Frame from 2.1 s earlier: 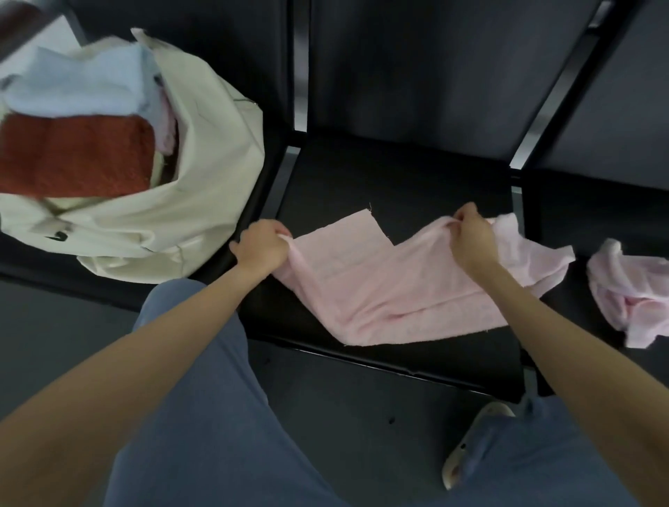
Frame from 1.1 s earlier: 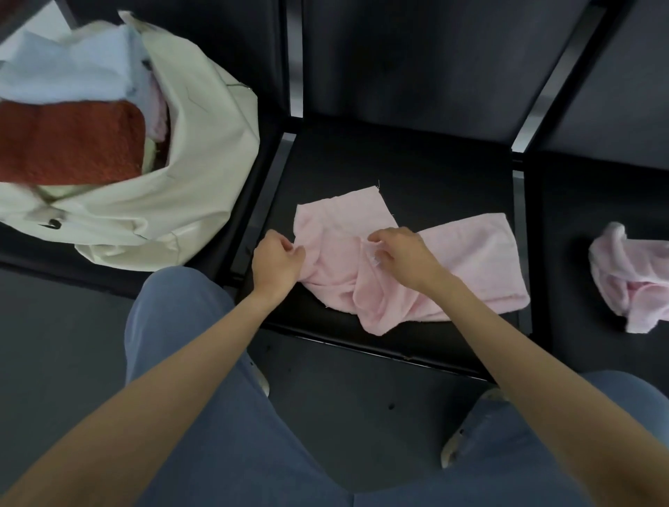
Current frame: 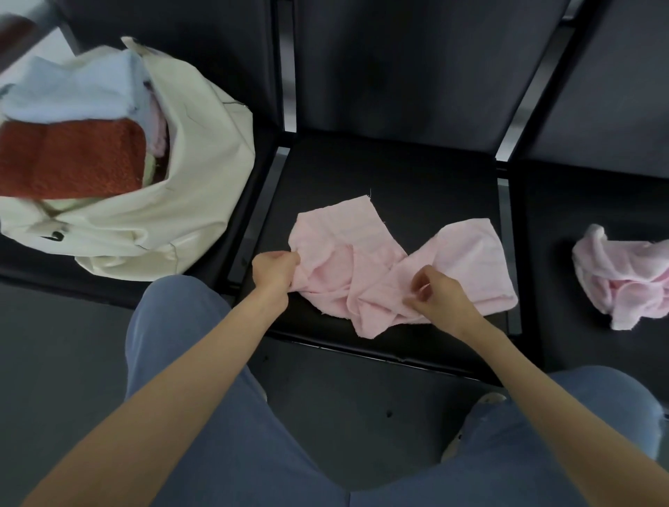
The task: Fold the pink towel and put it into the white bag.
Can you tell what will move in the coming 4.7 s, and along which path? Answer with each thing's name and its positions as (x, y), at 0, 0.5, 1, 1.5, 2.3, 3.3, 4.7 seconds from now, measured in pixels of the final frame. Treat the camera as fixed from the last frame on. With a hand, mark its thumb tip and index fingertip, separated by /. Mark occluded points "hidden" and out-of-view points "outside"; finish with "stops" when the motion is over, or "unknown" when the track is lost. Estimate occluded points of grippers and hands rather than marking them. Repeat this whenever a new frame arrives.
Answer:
pink towel: (392, 272) (391, 272) (397, 282) (389, 280) (405, 257) (438, 227) (379, 258)
left hand: (295, 264)/(297, 259) (306, 253)/(309, 250) (327, 235)/(344, 229) (323, 230)/(336, 224) (288, 214)/(298, 206) (211, 53)/(268, 82) (253, 307)/(264, 309)
right hand: (405, 302)/(413, 291) (403, 291)/(403, 288) (366, 248)/(372, 219) (355, 241)/(351, 225) (496, 180)/(488, 172) outside (441, 344)/(446, 344)

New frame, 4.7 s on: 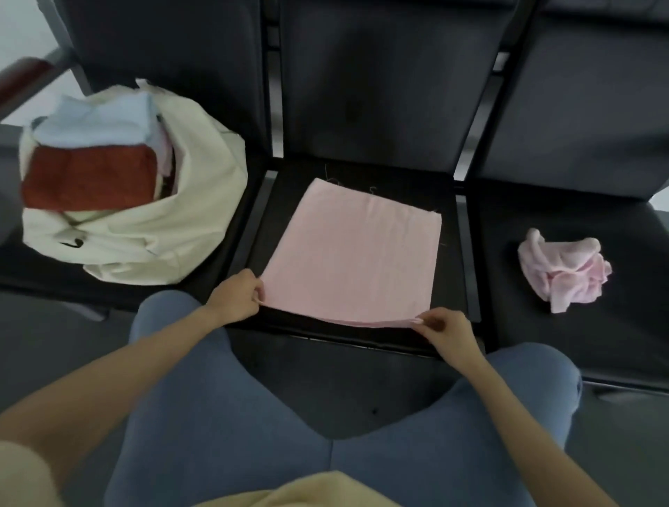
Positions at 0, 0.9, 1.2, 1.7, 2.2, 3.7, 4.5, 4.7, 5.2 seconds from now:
pink towel: (358, 256) (351, 246) (349, 245) (367, 255) (333, 254) (338, 272) (340, 259) (341, 260) (346, 276)
left hand: (250, 303)/(259, 305) (408, 320)/(397, 321) (400, 319)/(397, 322) (405, 327)/(402, 324) (313, 306)/(306, 305) (291, 313)/(290, 299) (313, 271)/(314, 256) (310, 305)/(316, 286) (302, 306)/(304, 305)
right hand: (411, 326)/(415, 325) (435, 242)/(438, 243) (425, 224)/(443, 223) (453, 199)/(458, 190) (353, 184)/(360, 171) (376, 318)/(383, 313) (364, 287)/(368, 270) (371, 316)/(358, 282) (379, 313)/(381, 317)

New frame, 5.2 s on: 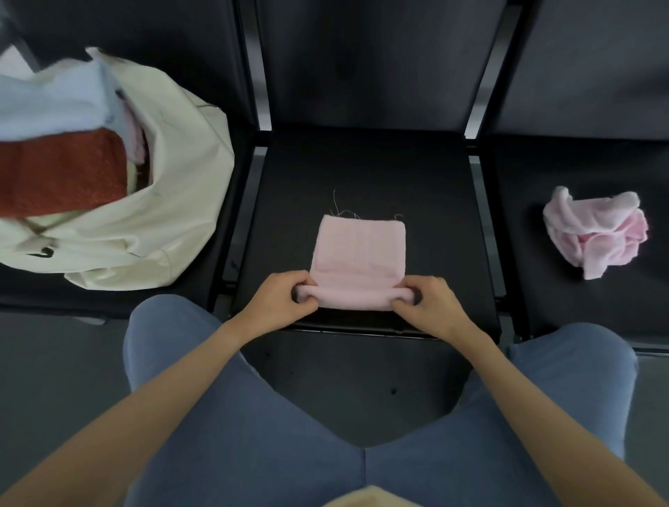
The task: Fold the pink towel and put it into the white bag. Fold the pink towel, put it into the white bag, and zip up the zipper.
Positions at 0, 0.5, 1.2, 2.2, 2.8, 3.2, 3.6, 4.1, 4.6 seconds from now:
pink towel: (358, 263) (363, 271) (359, 278) (51, 67) (86, 83) (64, 87) stops
pink towel: (596, 230) (596, 230) (596, 230) (596, 230) (596, 230) (596, 230) (596, 230) (598, 230) (576, 215)
left hand: (311, 300)/(313, 299) (322, 238)/(320, 234) (334, 267)/(324, 268) outside (41, 69)/(4, 49) (280, 68)/(253, 28) (485, 179)/(477, 143) (570, 236)/(588, 217) (527, 143)/(538, 145)
right hand: (397, 300)/(399, 303) (400, 267)/(411, 252) (383, 268)/(394, 264) (85, 55)/(96, 37) (158, 82)/(170, 81) (398, 161)/(419, 149) (580, 244)/(604, 234) (606, 243)/(599, 239) (649, 215)/(628, 221)

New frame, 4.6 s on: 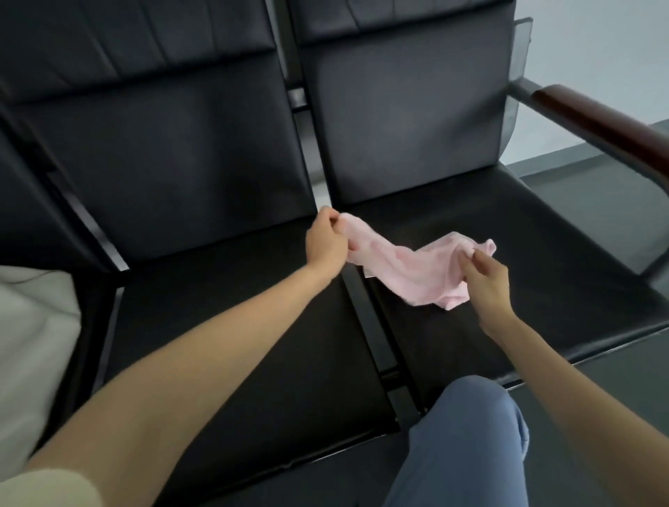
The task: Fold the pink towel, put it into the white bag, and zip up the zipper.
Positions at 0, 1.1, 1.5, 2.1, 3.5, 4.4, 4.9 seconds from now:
pink towel: (416, 267) (282, 336) (289, 341) (267, 350) (250, 370) (268, 359) (266, 359)
left hand: (335, 224)/(343, 224) (245, 427)/(241, 408) (176, 413)/(180, 415) (126, 375)/(114, 392) (127, 387)/(127, 380) (253, 393)/(239, 404) (252, 396)/(244, 396)
right hand: (461, 254)/(450, 263) (275, 402)/(259, 366) (349, 338)/(364, 333) (301, 362)/(300, 360) (304, 378)/(297, 364) (291, 408)/(292, 409) (282, 388)/(273, 389)

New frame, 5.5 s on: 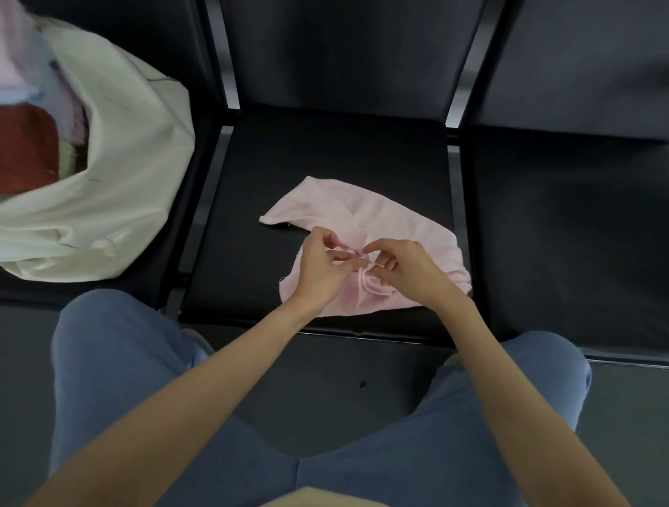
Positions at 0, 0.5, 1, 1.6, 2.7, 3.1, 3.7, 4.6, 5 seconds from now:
pink towel: (368, 240) (366, 243) (379, 256) (399, 233) (391, 10) (340, 169) (329, 228) (328, 218) (327, 217)
left hand: (365, 260)/(341, 241) (366, 254)/(345, 248) (289, 266)/(294, 256) (223, 181)/(226, 181) outside (205, 185)/(219, 181) (278, 302)/(280, 263) (410, 274)/(405, 272) (391, 288)/(388, 283)
right hand: (372, 270)/(363, 255) (379, 261)/(375, 257) (448, 205)/(447, 203) (626, 111)/(617, 108) outside (447, 219)/(451, 220) (423, 302)/(428, 296) (431, 201)/(435, 207) (428, 169)/(441, 167)

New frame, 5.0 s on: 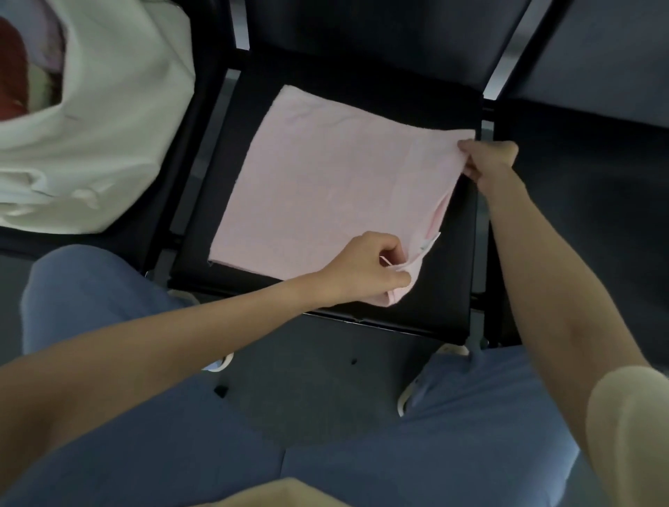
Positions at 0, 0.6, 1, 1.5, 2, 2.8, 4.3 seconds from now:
pink towel: (340, 190) (320, 195) (316, 196) (296, 195) (309, 209) (309, 229) (306, 245)
left hand: (404, 279)/(402, 275) (322, 274)/(313, 278) (260, 251)/(257, 254) (245, 238)/(227, 234) (250, 268)/(237, 274) (254, 233)/(273, 230) (265, 215)/(268, 208)
right hand: (459, 146)/(475, 145) (390, 81)/(397, 84) (321, 87)/(330, 83) (339, 166)/(343, 160) (341, 273)/(352, 284) (358, 247)/(356, 247) (355, 219)/(363, 215)

